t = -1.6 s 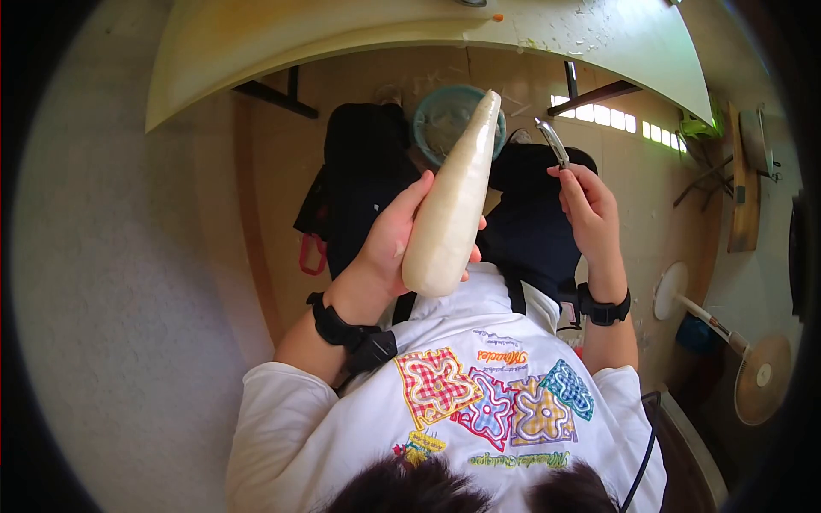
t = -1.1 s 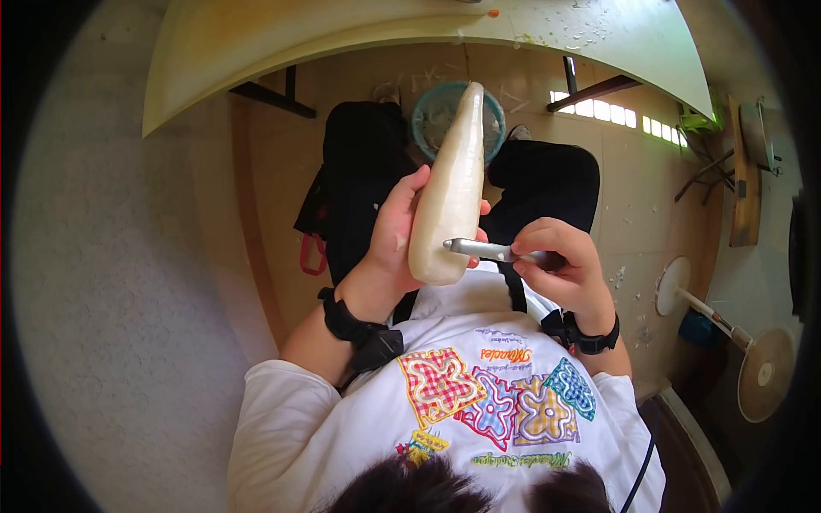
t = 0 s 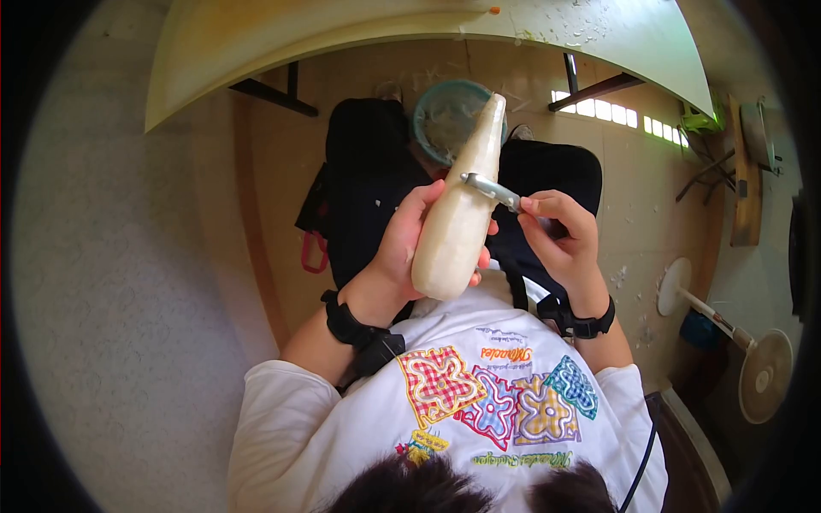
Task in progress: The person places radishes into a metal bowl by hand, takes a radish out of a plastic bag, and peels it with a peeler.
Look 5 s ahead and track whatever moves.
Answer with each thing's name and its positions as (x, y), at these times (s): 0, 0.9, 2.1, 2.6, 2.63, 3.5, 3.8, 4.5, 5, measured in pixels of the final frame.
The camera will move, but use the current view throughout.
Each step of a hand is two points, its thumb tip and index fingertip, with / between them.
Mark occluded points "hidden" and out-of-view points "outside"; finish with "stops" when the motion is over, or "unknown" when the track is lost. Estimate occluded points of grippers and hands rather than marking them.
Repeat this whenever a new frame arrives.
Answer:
white daikon radish: (460, 208) (474, 224) (464, 219) (459, 225) (458, 225) (460, 220) (456, 229) (446, 234) (442, 247)
metal vegetable peeler: (503, 195) (548, 140) (503, 197) (536, 121) (536, 122) (497, 220) (597, 124) (492, 228) (639, 144)
left hand: (435, 181)/(488, 197) (443, 199)/(499, 225) (470, 248)/(479, 194) (462, 252)/(477, 204) (461, 250)/(476, 203) (468, 261)/(467, 192) (461, 271)/(459, 202) (427, 246)/(461, 222) (429, 277)/(456, 230)
right hand: (524, 220)/(525, 208) (553, 150)/(550, 148) (524, 213)/(527, 202) (548, 142)/(551, 142) (546, 143)/(549, 143) (515, 231)/(520, 224) (596, 143)/(595, 144) (507, 242)/(517, 232) (635, 167)/(633, 162)

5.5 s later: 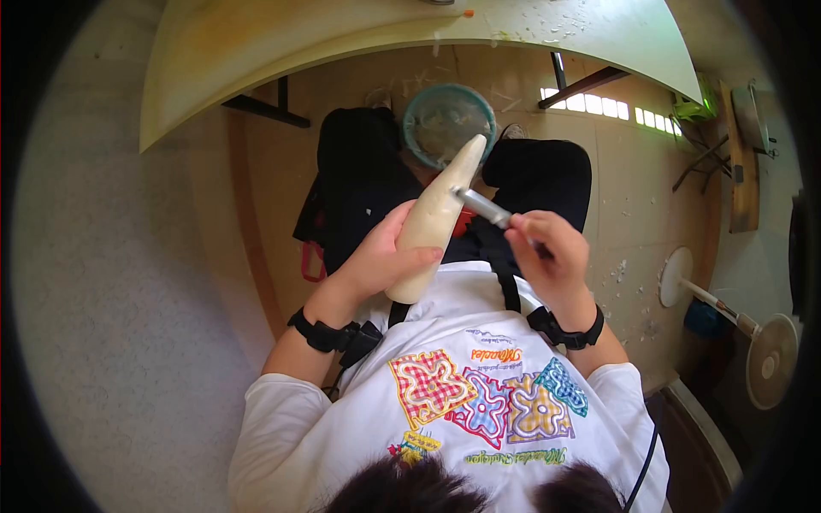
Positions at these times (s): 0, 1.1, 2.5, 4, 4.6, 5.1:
metal vegetable peeler: (493, 212) (629, 135) (583, 135) (435, 252) (580, 133) (447, 256)
left hand: (443, 257)/(442, 206) (438, 267)/(429, 203) (444, 261)/(425, 203) (446, 271)/(435, 215) stops
right hand: (514, 227)/(522, 219) (629, 160)/(628, 154) (586, 160)/(585, 158) (466, 264)/(460, 252) (590, 149)/(590, 151) (476, 267)/(471, 254)

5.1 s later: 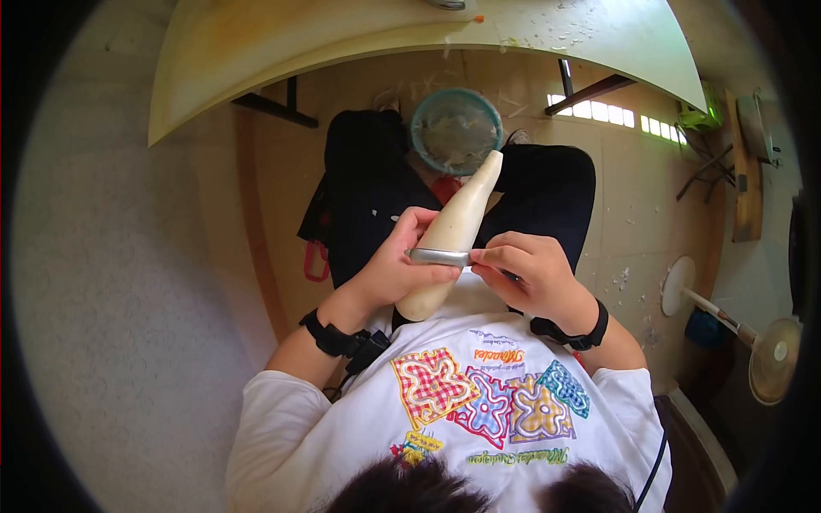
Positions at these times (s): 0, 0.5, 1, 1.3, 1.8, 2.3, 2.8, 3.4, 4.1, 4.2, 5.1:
white daikon radish: (448, 239) (452, 244) (450, 243) (446, 242) (459, 252) (458, 243) (463, 250) (455, 244) (462, 249) (467, 249) (455, 241)
metal vegetable peeler: (454, 258) (606, 135) (479, 230) (449, 260) (588, 134) (466, 272) (593, 122) (472, 268) (588, 120) (584, 129) (506, 177)
left hand: (456, 270)/(446, 220) (458, 279)/(444, 221) (451, 275)/(446, 220) (451, 276)/(439, 220) (464, 295)/(453, 221) (471, 297)/(469, 229) (473, 304)/(465, 227) (460, 281)/(455, 216) (469, 299)/(463, 221) (473, 299)/(467, 221) (463, 295)/(453, 214)
right hand: (482, 270)/(478, 256) (599, 148)/(599, 148) (509, 243)/(510, 233) (481, 272)/(474, 260) (596, 154)/(596, 156) (495, 282)/(492, 270) (600, 140)/(601, 142) (496, 278)/(498, 266) (596, 139)/(595, 141) (595, 149)/(594, 150) (530, 189)/(537, 182)

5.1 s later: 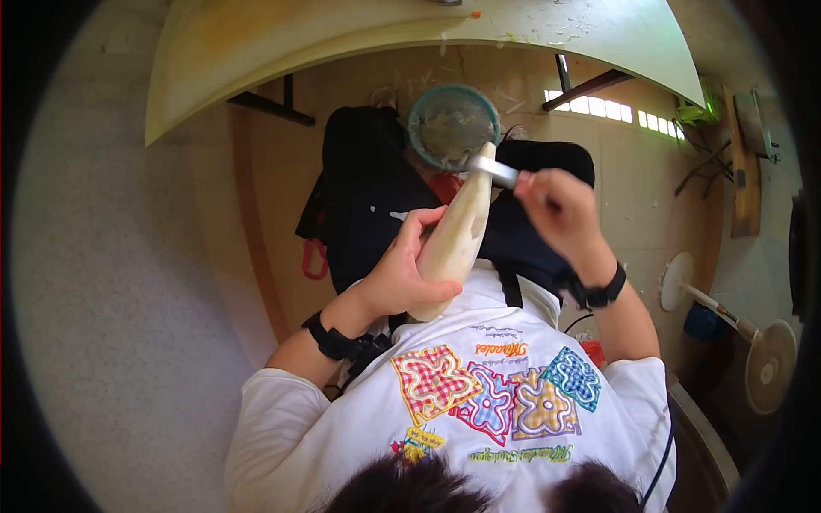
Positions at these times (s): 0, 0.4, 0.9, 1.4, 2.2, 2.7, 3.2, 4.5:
white daikon radish: (454, 239) (468, 238) (455, 235) (460, 244) (462, 239) (460, 236) (444, 210) (483, 238)
metal vegetable peeler: (504, 174) (560, 136) (467, 259) (539, 158) (466, 264) (610, 129) (540, 176) (589, 166)
left hand: (462, 293)/(451, 212) (472, 295)/(462, 209) (471, 278)/(451, 210) (471, 286)/(452, 219) (460, 280)/(458, 213) (465, 278)/(457, 210) (444, 244)/(452, 189) (393, 203)/(480, 197)
right hand: (528, 186)/(535, 179) (570, 151)/(571, 151) (489, 270)/(495, 264) (548, 172)/(552, 170) (491, 273)/(494, 265) (614, 150)/(613, 147) (540, 198)/(540, 188) (544, 222)/(571, 199)

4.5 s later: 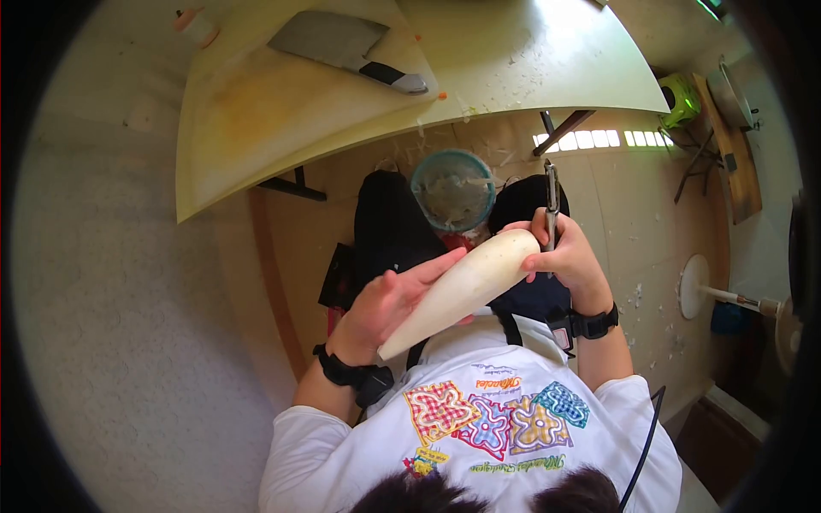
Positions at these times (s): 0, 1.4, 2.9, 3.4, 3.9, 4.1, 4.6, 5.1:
white daikon radish: (468, 286) (440, 255) (446, 271) (449, 270) (432, 269) (420, 260) (433, 260) (436, 270)
metal vegetable peeler: (552, 208) (457, 277) (481, 231) (500, 201) (491, 211) (486, 201) (458, 278) (459, 275)
left hand: (389, 267)/(465, 253) (408, 228)/(456, 235) (423, 240)/(445, 224) (420, 240)/(450, 224) (401, 240)/(453, 255) (389, 236)/(443, 246) (399, 232)/(449, 236) (409, 250)/(448, 257)
right hand: (519, 264)/(543, 240) (471, 286)/(466, 270) (492, 239)/(494, 229) (509, 212)/(507, 224) (499, 206)/(498, 233) (497, 212)/(496, 231) (469, 290)/(469, 270) (471, 284)/(470, 266)

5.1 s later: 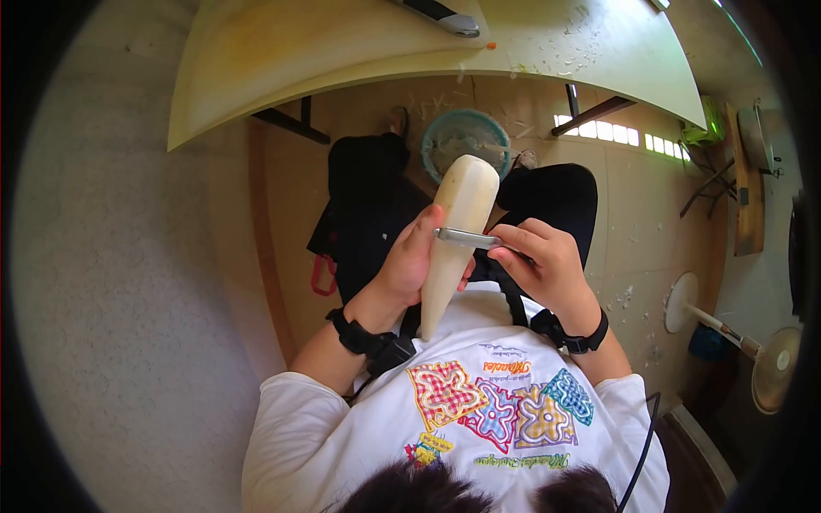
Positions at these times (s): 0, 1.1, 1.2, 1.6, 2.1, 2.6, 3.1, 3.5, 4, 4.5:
white daikon radish: (455, 232) (467, 254) (479, 257) (463, 241) (459, 222) (457, 199) (460, 182) (466, 203) (465, 216) (466, 219)
metal vegetable peeler: (481, 241) (514, 183) (511, 183) (517, 184) (527, 202) (582, 177) (588, 202) (518, 215) (487, 226) (499, 206)
left hand: (430, 204)/(469, 220) (446, 229)/(483, 237) (454, 233)/(490, 234) (436, 215)/(482, 232) (425, 189)/(482, 209) (432, 166)/(479, 185) (448, 148)/(480, 163) (442, 166)/(487, 183) (440, 174)/(477, 179) (443, 175)/(482, 173)
right hand: (492, 254)/(495, 234) (523, 206)/(526, 196) (523, 204)/(524, 198) (526, 206)/(526, 202) (528, 209)/(537, 193) (587, 196)/(595, 186) (589, 224)/(587, 220) (525, 233)/(532, 211) (504, 245)/(496, 215) (513, 226)/(513, 194)

